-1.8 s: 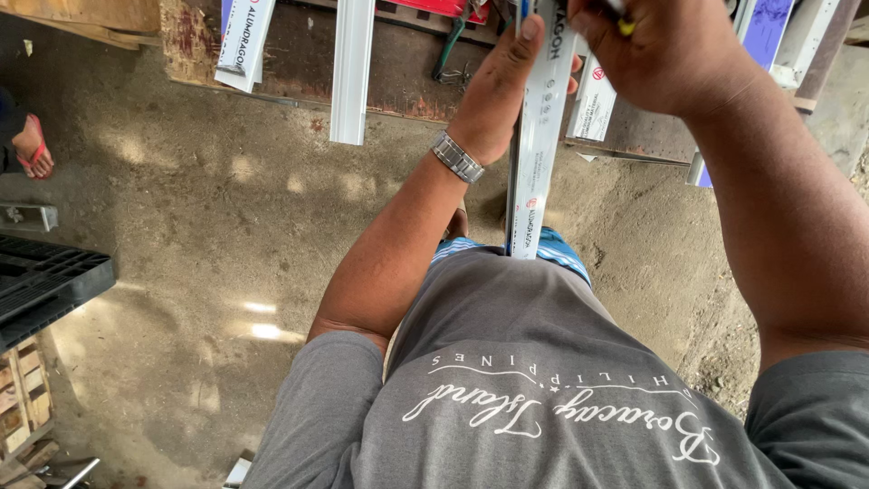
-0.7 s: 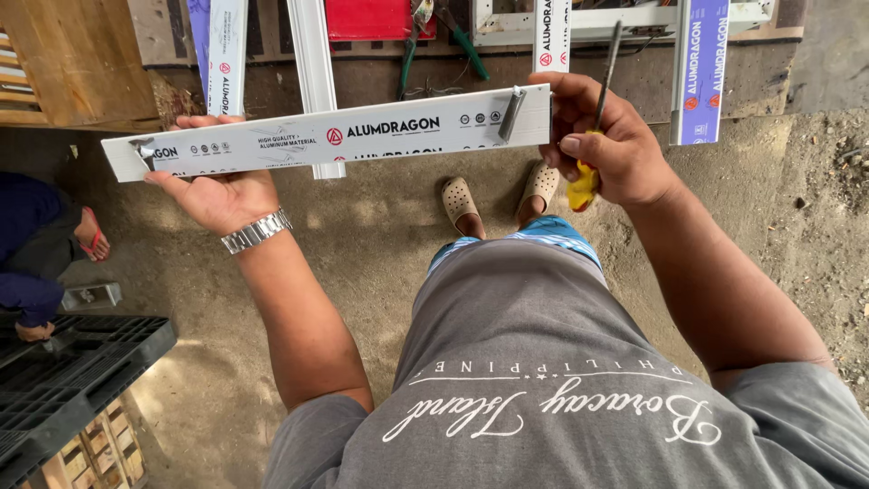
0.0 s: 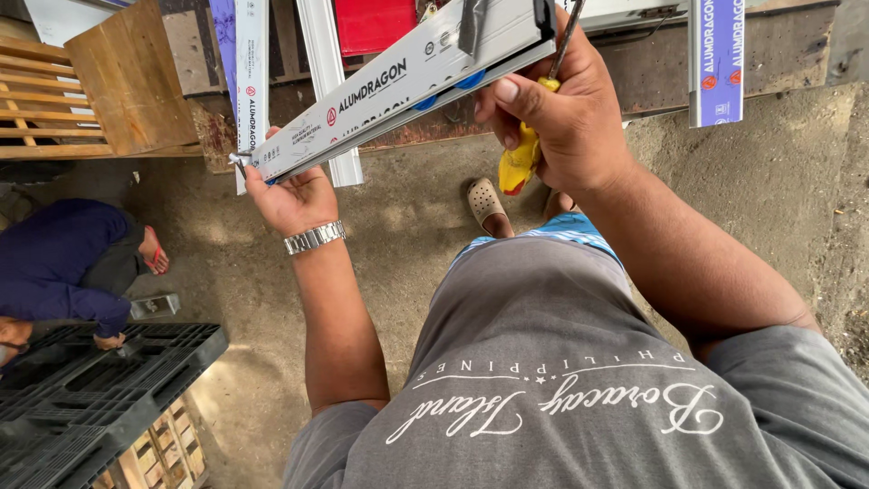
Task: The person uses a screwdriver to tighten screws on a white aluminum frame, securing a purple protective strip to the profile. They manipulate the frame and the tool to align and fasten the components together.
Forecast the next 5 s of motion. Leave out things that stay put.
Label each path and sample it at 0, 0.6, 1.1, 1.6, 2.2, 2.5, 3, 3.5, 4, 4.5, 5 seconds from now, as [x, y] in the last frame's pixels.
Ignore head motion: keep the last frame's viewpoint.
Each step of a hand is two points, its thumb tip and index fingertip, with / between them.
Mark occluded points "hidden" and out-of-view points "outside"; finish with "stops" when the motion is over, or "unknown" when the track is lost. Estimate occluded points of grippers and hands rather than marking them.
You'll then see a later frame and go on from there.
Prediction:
short white aluminum rail: [387, 98] [520, 176] [530, 162] [518, 167] [519, 160] [523, 157] [524, 158] [532, 150] [523, 151] [540, 165] [522, 173]
red and yellow screwdriver: [538, 109] [656, 212] [656, 202] [664, 207] [659, 201] [657, 201] [659, 199] [662, 197] [656, 209] [696, 158] [678, 151]
long aluminum profile with purple film: [718, 61] [718, 61] [718, 61] [718, 61] [718, 61] [718, 61] [718, 61] [718, 61] [718, 61] [770, 89] [741, 89]
left hand: [247, 170]/[261, 137] [409, 184]/[413, 163] [420, 170]/[432, 162] [410, 167]/[420, 162] [412, 161]/[423, 154] [414, 157]/[425, 153] [416, 156]/[427, 150] [446, 169]/[453, 158] [642, 194]/[648, 139] [633, 197]/[624, 154] [618, 175]/[610, 129]
right hand: [504, 88]/[506, 55] [669, 180]/[667, 179] [673, 171]/[668, 168] [681, 171]/[655, 171] [682, 169]/[660, 162] [684, 167]/[662, 159] [688, 166]/[663, 162] [688, 163]/[694, 141] [666, 175]/[649, 170] [676, 119]/[660, 118] [658, 126]/[642, 129]

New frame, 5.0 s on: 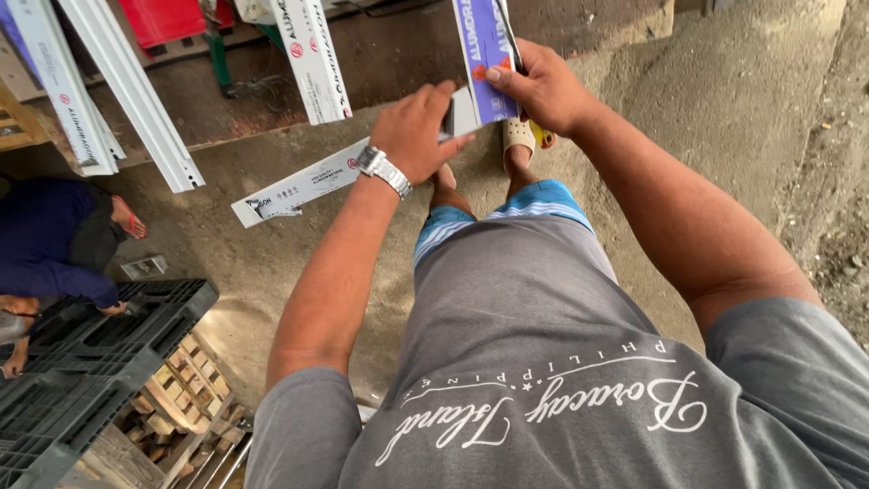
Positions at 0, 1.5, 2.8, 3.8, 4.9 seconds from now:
short white aluminum rail: [353, 166] [341, 146] [360, 129] [321, 159] [322, 163]
red and yellow screwdriver: [530, 98] [511, 129] [573, 97] [530, 108] [544, 73]
long aluminum profile with purple film: [486, 60] [466, 70] [451, 77] [432, 91] [434, 55]
left hand: [470, 139]/[449, 85] [487, 139]/[432, 120] [467, 150]/[422, 138] [459, 146]/[408, 133] [451, 151]/[424, 99]
right hand: [493, 76]/[487, 77] [488, 107]/[484, 94] [590, 109]/[576, 92] [565, 113]/[551, 84] [569, 69]/[573, 52]

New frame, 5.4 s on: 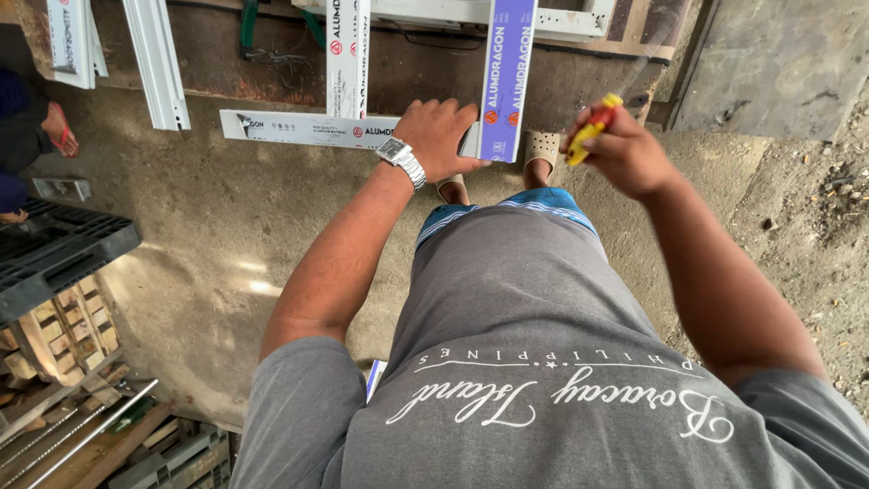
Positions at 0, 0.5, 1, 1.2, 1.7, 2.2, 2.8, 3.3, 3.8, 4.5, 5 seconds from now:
short white aluminum rail: [353, 132] [360, 148] [355, 157] [354, 154] [332, 176] [370, 185] [309, 169] [321, 99] [273, 50] [163, 51] [208, 63]
red and yellow screwdriver: [600, 120] [542, 90] [552, 89] [552, 88] [574, 82] [571, 96] [488, 76] outside outside outside outside
long aluminum profile with purple film: [508, 79] [517, 73] [517, 85] [516, 90] [532, 87] outside stops
black roller insert with blue wheels: hidden hidden [488, 147] [487, 147] [449, 139] [407, 174] [417, 115] outside outside outside outside
left hand: [485, 171]/[470, 117] [492, 171]/[475, 121] [482, 174]/[469, 125] [480, 174]/[466, 123] [447, 168]/[428, 133] [413, 215]/[405, 165] [411, 174]/[401, 113] [355, 122]/[352, 69] [313, 78]/[315, 14] [255, 97]/[296, 39] [309, 40]/[332, 23]
right hand: [578, 142]/[578, 120] [514, 109]/[520, 91] [519, 106]/[527, 88] [521, 106]/[531, 84] [545, 100]/[554, 81] [543, 117]/[544, 115] [436, 137]/[444, 96] outside outside outside outside

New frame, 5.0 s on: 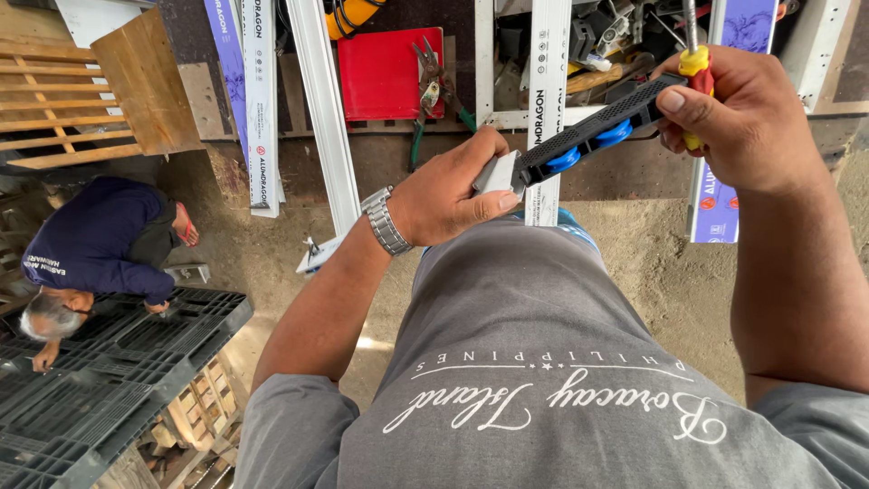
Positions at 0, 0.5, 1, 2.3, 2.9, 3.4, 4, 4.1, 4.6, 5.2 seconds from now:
short white aluminum rail: [414, 213] [433, 261] [456, 267] [531, 227] [486, 224] [300, 104] [320, 138] [342, 151] [374, 177] [386, 174]
red and yellow screwdriver: [695, 68] [720, 86] [727, 97] [648, 162] [622, 138] [582, 152] [593, 147] [597, 159] [560, 203] [568, 204]
black roller insert with blue wheels: [597, 133] [640, 158] [635, 150] [587, 186] [541, 141] [354, 137] [135, 131] [179, 141] hidden hidden
left hand: [513, 199]/[505, 163] [584, 245]/[578, 193] [576, 216]/[567, 183] [560, 194]/[550, 181] [532, 137]/[543, 133] [7, 3]/outside [70, 142]/[125, 103] [130, 146]/[178, 113] [245, 103]/[274, 80] [249, 95]/[291, 72]
right hand: [661, 91]/[654, 91] [652, 110]/[674, 78] [690, 91]/[697, 84] [609, 174]/[645, 154] [603, 154]/[582, 126] [559, 177]/[553, 164] [536, 191]/[529, 137] [532, 207]/[528, 149] [505, 274]/[482, 201] [507, 268]/[493, 201]

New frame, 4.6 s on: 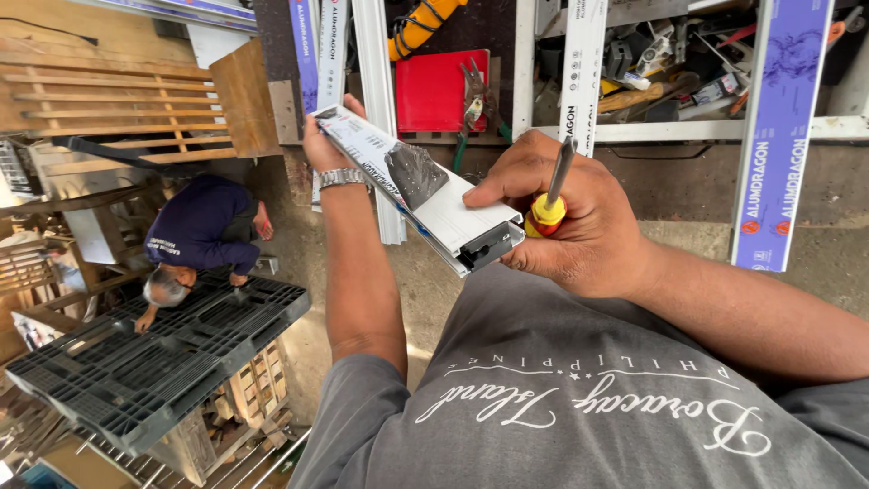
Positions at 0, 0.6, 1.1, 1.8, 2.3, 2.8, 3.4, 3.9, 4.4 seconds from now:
short white aluminum rail: [407, 183] [418, 181] [414, 119] [565, 118] [522, 234] [573, 290] [600, 281] [605, 276] [591, 278]
red and yellow screwdriver: [549, 208] [558, 210] [648, 172] [723, 191] [642, 269] outside [844, 289] [838, 291] [817, 299]
long aluminum profile with purple film: [779, 133] [779, 133] [779, 133] [779, 133] [779, 133] [801, 253] [780, 269] [775, 274] [769, 261]
left hand: [308, 115]/[334, 96] [312, 108]/[349, 90] [260, 91]/[291, 77] [576, 156]/[566, 73] [615, 256]/[647, 190] [670, 337]/[703, 287] [687, 326]/[726, 283] [700, 334]/[711, 268] [707, 332]/[682, 274]
right hand: [495, 268]/[479, 202] [499, 264]/[489, 202] [610, 196]/[609, 167] [674, 193]/[678, 165] [639, 257]/[646, 253] [839, 295]/[864, 281] [801, 290]/[808, 275] [791, 293]/[800, 273] [762, 319]/[780, 270]

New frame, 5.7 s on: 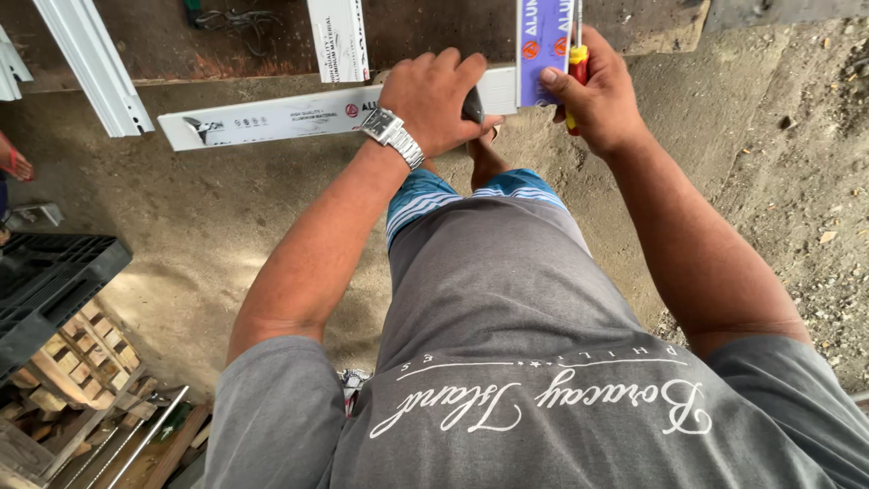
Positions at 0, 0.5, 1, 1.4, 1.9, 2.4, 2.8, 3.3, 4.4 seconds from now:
short white aluminum rail: [339, 111] [322, 111] [328, 123] [329, 128] [338, 134] [336, 133] [336, 133] [323, 120] [349, 132]
red and yellow screwdriver: [577, 61] [573, 59] [572, 53] [576, 44] [571, 44] [567, 42] [571, 44] [571, 44] [584, 35]
long aluminum profile with purple film: [546, 52] [543, 51] [545, 43] [552, 34] [554, 32] [550, 27] [553, 27] [553, 27] [564, 15]
left hand: [497, 125]/[475, 65] [490, 133]/[471, 71] [490, 145]/[473, 84] [496, 145]/[477, 84] [498, 151]/[482, 91] [500, 150]/[484, 91] [501, 150]/[485, 88] [503, 138]/[481, 81] [514, 130]/[487, 77]
right hand: [540, 73]/[546, 43] [538, 75]/[542, 48] [537, 70]/[541, 42] [542, 61]/[545, 29] [540, 57]/[543, 29] [536, 58]/[541, 30] [536, 58]/[544, 29] [538, 62]/[545, 34] [551, 54]/[555, 29]

